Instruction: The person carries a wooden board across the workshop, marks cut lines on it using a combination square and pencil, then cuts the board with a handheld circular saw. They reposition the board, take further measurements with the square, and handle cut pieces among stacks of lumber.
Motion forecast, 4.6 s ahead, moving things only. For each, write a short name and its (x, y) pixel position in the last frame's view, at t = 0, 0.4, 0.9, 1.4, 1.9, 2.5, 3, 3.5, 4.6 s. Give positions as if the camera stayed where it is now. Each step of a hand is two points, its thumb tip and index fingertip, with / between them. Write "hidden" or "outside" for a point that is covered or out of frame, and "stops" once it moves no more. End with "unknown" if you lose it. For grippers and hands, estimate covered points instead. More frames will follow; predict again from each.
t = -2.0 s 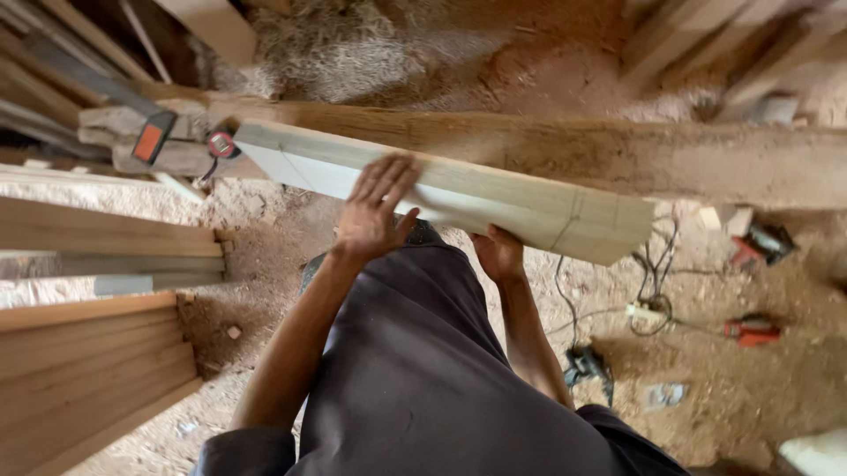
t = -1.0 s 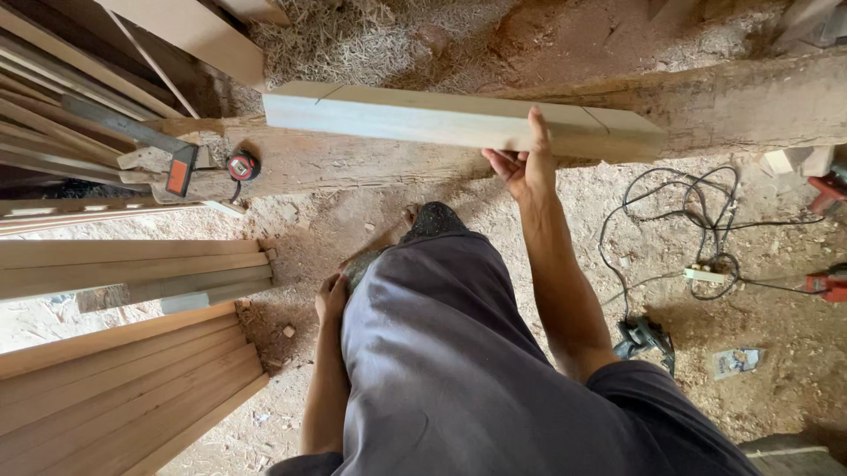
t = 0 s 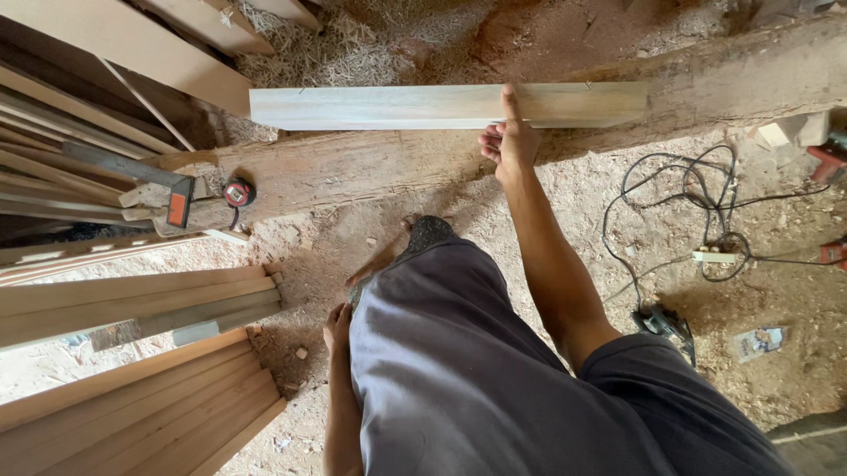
pale wooden board: (450, 106) (448, 107) (451, 131) (463, 158) (560, 64) (440, 174) (425, 147) (385, 151) (387, 162)
metal square with orange handle: (151, 173) (151, 173) (151, 173) (151, 173) (151, 173) (151, 173) (151, 173) (151, 173) (418, 215)
red and black tape measure: (238, 193) (238, 193) (238, 193) (238, 193) (238, 193) (238, 193) (238, 193) (209, 182) hidden
left hand: (350, 294)/(345, 295) (351, 297)/(345, 297) (358, 255)/(354, 251) (385, 215)/(381, 211) (500, 226)/(471, 158) (388, 194)/(422, 187) (250, 199)/(251, 191) (247, 182)/(222, 165) (417, 279)/(442, 267)
right hand: (509, 92)/(502, 128) (500, 101)/(494, 128) (504, 142)/(497, 140) (515, 170)/(508, 161) (571, 132)/(584, 87) (468, 223)/(441, 156) (466, 190)/(435, 141) (302, 165)/(298, 138) (425, 278)/(432, 246)

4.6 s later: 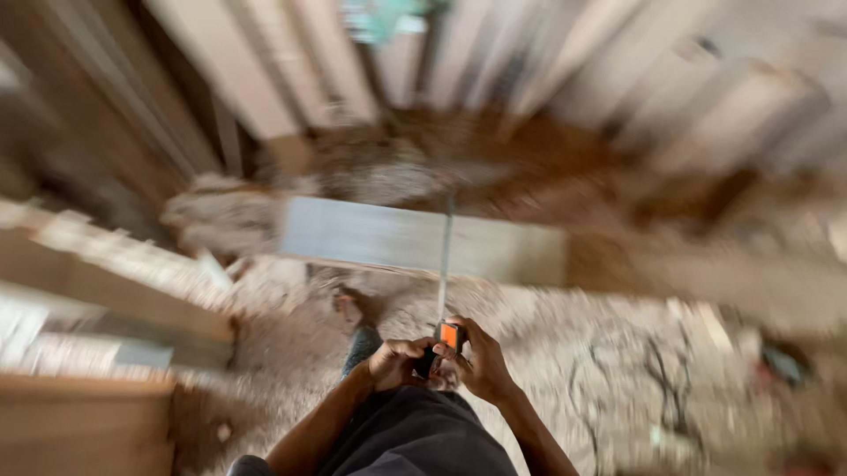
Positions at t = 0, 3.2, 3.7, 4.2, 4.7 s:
metal square with orange handle: (443, 291) (826, 461) outside outside (516, 452)
left hand: (423, 351)/(446, 349) (835, 438)/outside outside outside (522, 448)/(532, 429)
right hand: (437, 348)/(450, 320) outside unknown

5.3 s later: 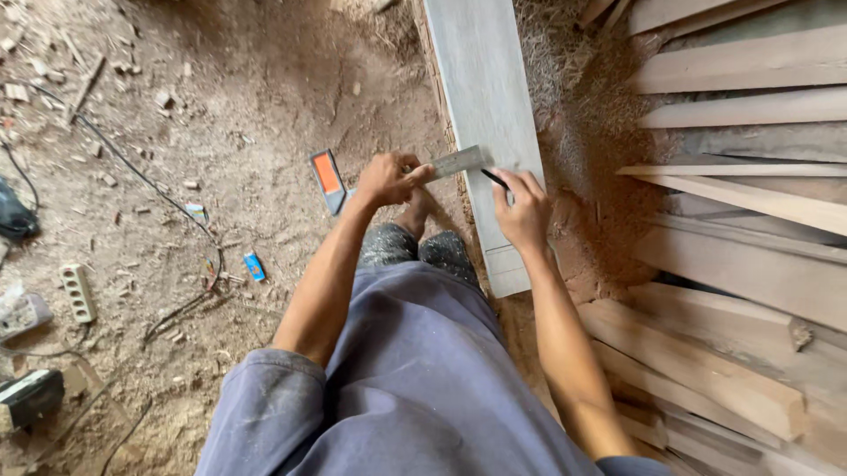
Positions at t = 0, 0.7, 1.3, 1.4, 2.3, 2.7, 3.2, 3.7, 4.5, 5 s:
metal square with orange handle: (384, 185) (387, 182) (386, 178) (384, 177) (384, 174) (383, 172) (386, 174) (386, 170) (381, 156) (383, 152)
black pencil: (496, 180) (478, 174) (486, 176) (483, 174) (480, 171) (485, 160) (506, 170) (502, 166) (514, 163) (513, 163)
left hand: (435, 168)/(422, 176) (462, 155)/(449, 162) (454, 151)/(452, 151) (455, 149)/(453, 149) (454, 148)/(452, 150) (450, 150)/(452, 149) (451, 151)/(454, 150) (451, 149)/(453, 146) (444, 134)/(447, 131) (444, 133)/(447, 131)
right hand: (499, 183)/(496, 169) (477, 165)/(470, 152) (483, 161)/(480, 144) (482, 161)/(480, 144) (478, 156)/(478, 138) (487, 150)/(490, 138) (490, 153)/(490, 142) (484, 146)/(483, 134) (498, 144)/(495, 137) (497, 144)/(494, 136)

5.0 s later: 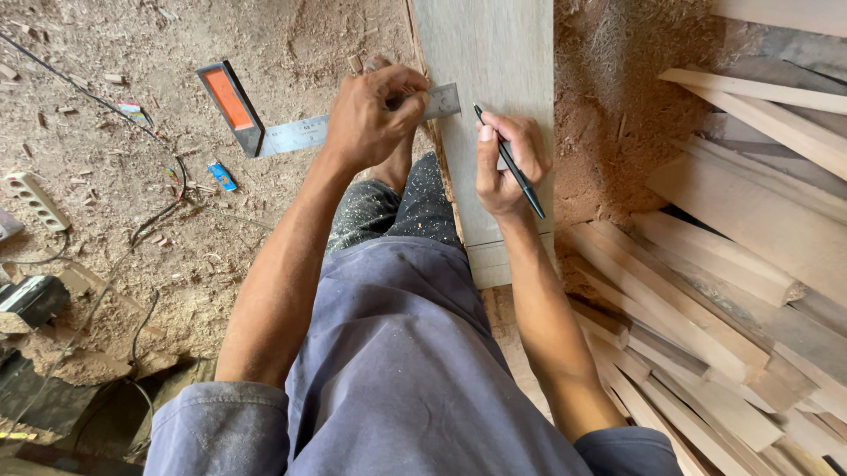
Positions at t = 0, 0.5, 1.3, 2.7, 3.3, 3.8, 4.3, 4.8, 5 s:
pale wooden board: (490, 99) (490, 99) (490, 99) (490, 99) (492, 121) (497, 236) (491, 250) (516, 367) (516, 367)
metal square with orange handle: (328, 127) (328, 128) (331, 127) (330, 125) (344, 231) (343, 271) (343, 282) (347, 297) (358, 310)
black pencil: (510, 161) (510, 161) (518, 148) (490, 168) (505, 203) (524, 270) (515, 203) (505, 286) (508, 334)
left hand: (417, 96)/(423, 87) (418, 95)/(424, 87) (422, 98)/(426, 90) (420, 95)/(425, 85) (381, 200)/(388, 197) (373, 248)/(380, 242) (380, 262)/(386, 256) (386, 273)/(390, 269) (410, 289)/(411, 284)
right hand: (490, 128)/(488, 116) (491, 127)/(488, 115) (497, 126)/(501, 113) (477, 143)/(473, 127) (458, 216)/(526, 180) (476, 283)/(536, 249) (466, 212)/(530, 173) (486, 279)/(491, 278) (495, 329)/(489, 317)

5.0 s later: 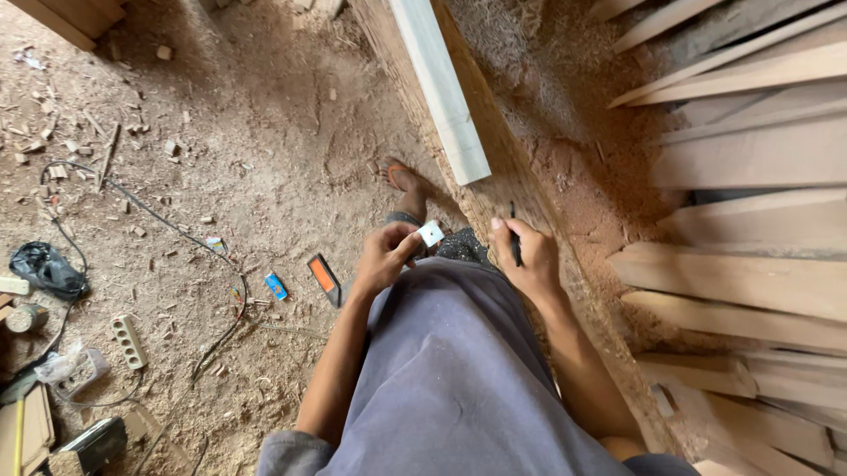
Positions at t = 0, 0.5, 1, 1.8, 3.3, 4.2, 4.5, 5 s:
metal square with orange handle: (375, 268) (394, 229) (397, 229) (398, 227) (400, 227) (400, 231) (407, 241) (405, 234)
black pencil: (515, 235) (515, 203) (514, 197) (513, 189) (535, 140) (526, 140) (527, 138) (561, 147)
left hand: (417, 234)/(420, 237) (460, 200)/(452, 199) (458, 195)/(456, 191) (460, 194)/(457, 190) (461, 191)/(460, 194) (462, 204)/(464, 205) (467, 218)/(469, 216) (462, 205)/(461, 205)
right hand: (496, 224)/(494, 231) (494, 188)/(488, 192) (491, 191)/(491, 185) (495, 190)/(492, 179) (496, 163)/(496, 172) (491, 166)/(492, 168) (490, 165)/(494, 167) (511, 150)/(503, 153)

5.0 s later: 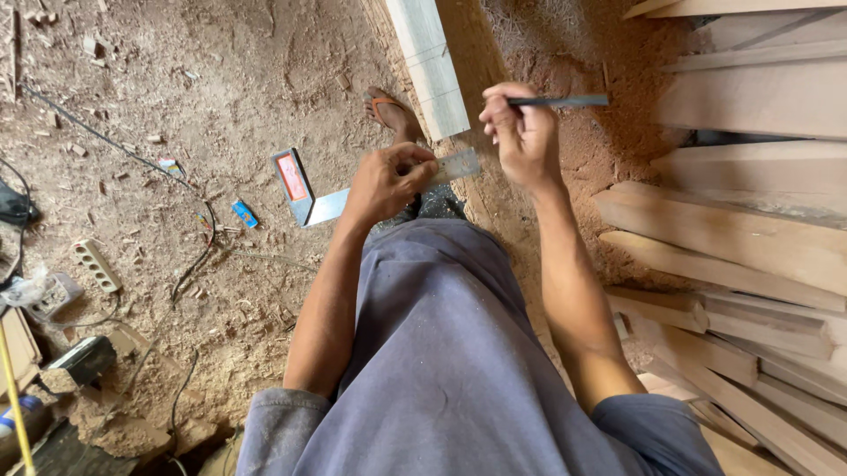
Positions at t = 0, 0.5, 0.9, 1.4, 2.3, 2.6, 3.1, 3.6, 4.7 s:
black pencil: (553, 100) (506, 179) stops
left hand: (431, 165)/(430, 162) (429, 153)/(425, 151) stops
right hand: (492, 101)/(483, 101) (470, 148)/(469, 135) (470, 149)/(473, 130) stops

